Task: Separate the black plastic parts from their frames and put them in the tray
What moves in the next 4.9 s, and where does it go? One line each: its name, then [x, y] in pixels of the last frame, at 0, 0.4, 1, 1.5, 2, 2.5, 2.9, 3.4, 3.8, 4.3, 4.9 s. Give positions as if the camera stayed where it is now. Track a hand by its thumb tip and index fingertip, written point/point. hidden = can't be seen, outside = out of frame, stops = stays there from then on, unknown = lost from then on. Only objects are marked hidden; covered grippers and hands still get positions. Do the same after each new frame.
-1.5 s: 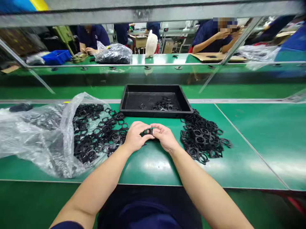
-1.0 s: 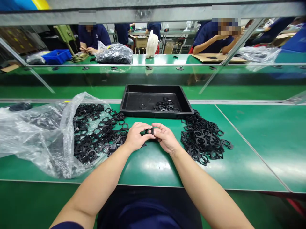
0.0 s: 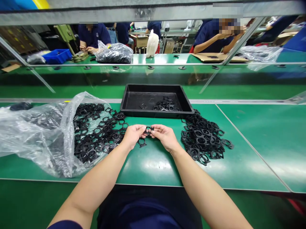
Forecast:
right hand: [151, 132]/[151, 127] [151, 131]/[151, 126] [153, 130]/[153, 127] [155, 128]/[156, 127] [154, 130]/[154, 131] [156, 131]/[155, 132] [158, 127]/[160, 122] [154, 130]/[156, 130] [154, 131]/[155, 130] [154, 130]/[155, 131] [156, 128]/[153, 128]

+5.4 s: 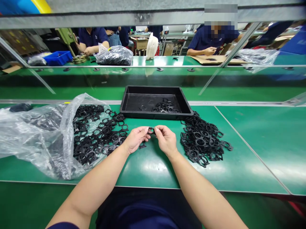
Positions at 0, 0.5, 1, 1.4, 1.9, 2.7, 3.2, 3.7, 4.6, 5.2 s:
black plastic ring assembly: [151, 131] [151, 130] [151, 132] [151, 131] [150, 131] [151, 130] [149, 131] [148, 133] [153, 113] hidden
black plastic ring with tabs: [142, 145] [142, 145] [142, 145] [142, 145] [142, 145] [142, 145] [142, 145] [142, 145] [142, 145] [142, 137]
left hand: [150, 129]/[152, 129] [152, 133]/[150, 129] [152, 136]/[153, 132] [151, 132]/[149, 128] [151, 133]/[151, 131] [149, 132]/[148, 128] [147, 131]/[143, 125] [147, 133]/[143, 127] [144, 126]/[140, 121] [146, 143]/[148, 136]
right hand: [156, 129]/[154, 129] [153, 132]/[153, 130] [154, 132]/[154, 133] [154, 129]/[154, 130] [155, 132]/[153, 133] [153, 130]/[153, 130] [151, 132]/[152, 131] [151, 133]/[151, 132] [155, 116]/[157, 115] [184, 129]/[180, 129]

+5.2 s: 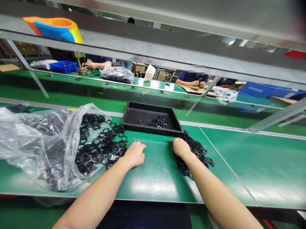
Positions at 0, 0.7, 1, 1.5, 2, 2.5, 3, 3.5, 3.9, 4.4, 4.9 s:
black plastic ring with tabs: [141, 148] [143, 139] [143, 139] [141, 141] [143, 139] [146, 145] [147, 144] [146, 143] [146, 143] stops
black plastic oval frame: hidden hidden [175, 139] [162, 140] [150, 143] stops
left hand: [144, 154]/[146, 148] [142, 140]/[140, 135] [142, 139]/[140, 135] [142, 139]/[140, 135] [143, 138]/[142, 136] [149, 150]/[152, 146] [152, 148]/[151, 144] [150, 147]/[148, 139] [148, 146]/[149, 140] [149, 148]/[150, 141] [150, 149]/[151, 141]
right hand: [177, 144]/[173, 145] [177, 143]/[175, 141] [179, 141]/[176, 143] [164, 138]/[161, 136] [150, 141]/[150, 140] [151, 142]/[150, 142] [151, 143]/[149, 142] [151, 143]/[150, 142] stops

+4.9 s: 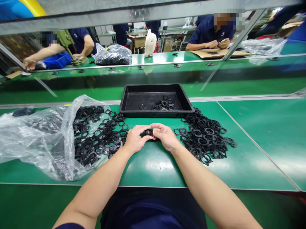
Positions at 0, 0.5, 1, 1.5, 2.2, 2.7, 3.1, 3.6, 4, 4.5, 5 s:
left hand: [152, 136]/[152, 128] [152, 135]/[150, 126] [146, 127]/[146, 128] [146, 126]/[146, 129] [145, 126]/[143, 127] [145, 125]/[144, 127] [146, 125]/[143, 127] [147, 127]/[147, 128] [149, 128]/[147, 131] [150, 131]/[150, 131] [148, 130]/[149, 124]
right hand: [151, 131]/[151, 126] [151, 132]/[150, 126] [151, 131]/[150, 127] [150, 132]/[149, 127] [149, 132]/[149, 127] [150, 132]/[150, 127] [149, 132]/[150, 128] [153, 125]/[154, 128] [153, 126]/[154, 127] [152, 132]/[153, 133] [152, 130]/[155, 126]

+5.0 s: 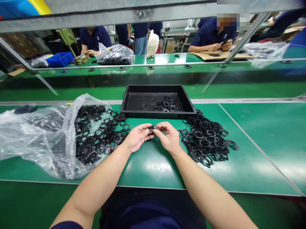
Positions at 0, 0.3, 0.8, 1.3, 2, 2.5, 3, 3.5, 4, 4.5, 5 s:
left hand: [150, 130]/[151, 125] [151, 132]/[152, 126] [152, 133]/[154, 128] [150, 129]/[151, 126] [153, 133]/[151, 128] [152, 133]/[152, 129] [152, 134]/[152, 130] [152, 134]/[153, 130] [152, 133]/[154, 131] [150, 132]/[153, 129] [152, 134]/[153, 132]
right hand: [154, 130]/[157, 127] [155, 130]/[156, 131] [155, 129]/[155, 130] [153, 130]/[153, 123] [155, 130]/[155, 130] stops

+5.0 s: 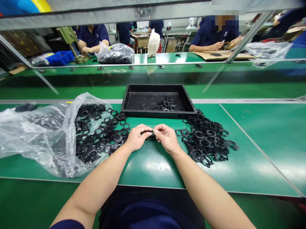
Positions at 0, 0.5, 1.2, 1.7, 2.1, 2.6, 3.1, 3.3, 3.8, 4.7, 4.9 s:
black plastic ring with tabs: [151, 133] [153, 127] stops
black plastic oval frame: [153, 133] [154, 127] stops

